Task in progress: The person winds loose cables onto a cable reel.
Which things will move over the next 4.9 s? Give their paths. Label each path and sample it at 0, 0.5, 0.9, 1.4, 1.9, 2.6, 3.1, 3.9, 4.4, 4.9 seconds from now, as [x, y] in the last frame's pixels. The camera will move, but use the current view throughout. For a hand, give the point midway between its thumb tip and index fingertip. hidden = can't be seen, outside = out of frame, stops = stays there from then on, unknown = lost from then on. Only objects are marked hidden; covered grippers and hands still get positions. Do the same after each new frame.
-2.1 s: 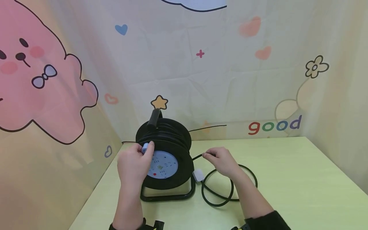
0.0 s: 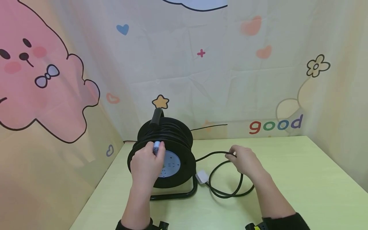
black cable with white plug: [228, 172] [232, 170] [237, 168] [244, 169] [247, 172] [245, 175] [237, 179] [222, 186] stops
left hand: [163, 149] [163, 149] [163, 148] [163, 148] [162, 148] [173, 150] [187, 157] [193, 171] [191, 175] [190, 175]
right hand: [228, 154] [239, 147] [244, 144] [253, 147] [256, 147] [246, 152] [232, 156] [212, 160] [205, 162] [214, 158]

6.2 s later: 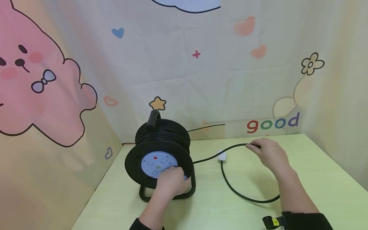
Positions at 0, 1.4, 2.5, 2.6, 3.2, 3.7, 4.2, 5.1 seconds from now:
black cable with white plug: [247, 171] [234, 174] [211, 180] [209, 180] [201, 185] [211, 183] [233, 169] [245, 172]
left hand: [187, 177] [172, 185] [144, 182] [141, 180] [135, 176] stops
right hand: [246, 145] [224, 151] [202, 158] [200, 159] [195, 161] [207, 160] [233, 149] [241, 144]

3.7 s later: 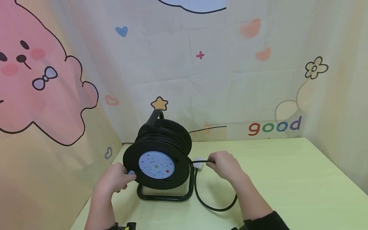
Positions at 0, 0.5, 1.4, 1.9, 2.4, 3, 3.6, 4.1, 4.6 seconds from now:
black cable with white plug: [213, 185] [235, 172] [247, 175] [245, 174] [237, 176] [226, 180] [221, 189] [222, 189] [228, 183]
left hand: [136, 176] [135, 175] [135, 174] [133, 170] [133, 160] [147, 149] [161, 151] stops
right hand: [209, 162] [235, 151] [244, 147] [239, 145] [224, 146] [208, 149] [200, 155] [201, 155] [212, 153]

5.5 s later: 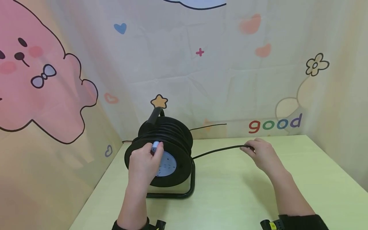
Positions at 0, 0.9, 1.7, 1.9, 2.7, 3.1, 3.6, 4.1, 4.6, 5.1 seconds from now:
black cable with white plug: [236, 148] [226, 155] [201, 165] [200, 165] [207, 164] [214, 163] [220, 165] [217, 165] [210, 172] [202, 173]
left hand: [162, 149] [178, 155] [189, 174] [189, 177] [187, 178] [187, 178] [187, 179] [185, 181] [176, 184] [163, 186]
right hand: [241, 147] [228, 157] [202, 164] [202, 164] [211, 164] [220, 163] [229, 164] [227, 164] [215, 169] [203, 169]

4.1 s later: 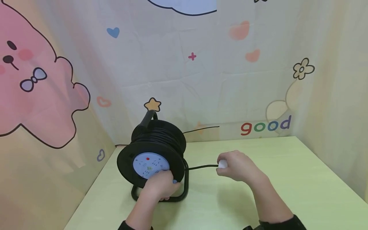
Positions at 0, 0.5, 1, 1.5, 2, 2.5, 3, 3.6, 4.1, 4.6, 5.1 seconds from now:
black cable with white plug: [210, 166] [203, 174] [195, 175] [184, 183] [177, 189] [171, 190] [160, 192] [144, 190] hidden hidden hidden
left hand: [178, 183] [169, 186] [156, 189] [144, 186] [141, 185] [136, 181] [131, 175] [127, 168] [131, 159] [139, 152] [147, 148]
right hand: [220, 165] [208, 171] [196, 170] [187, 178] [188, 174] [185, 164] [188, 142] [188, 145] unknown

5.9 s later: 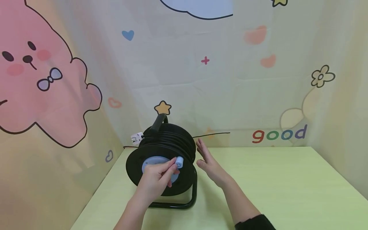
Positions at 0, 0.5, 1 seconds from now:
black cable with white plug: [137, 138] [145, 132] [150, 128]
left hand: [181, 161] [189, 168] [191, 173]

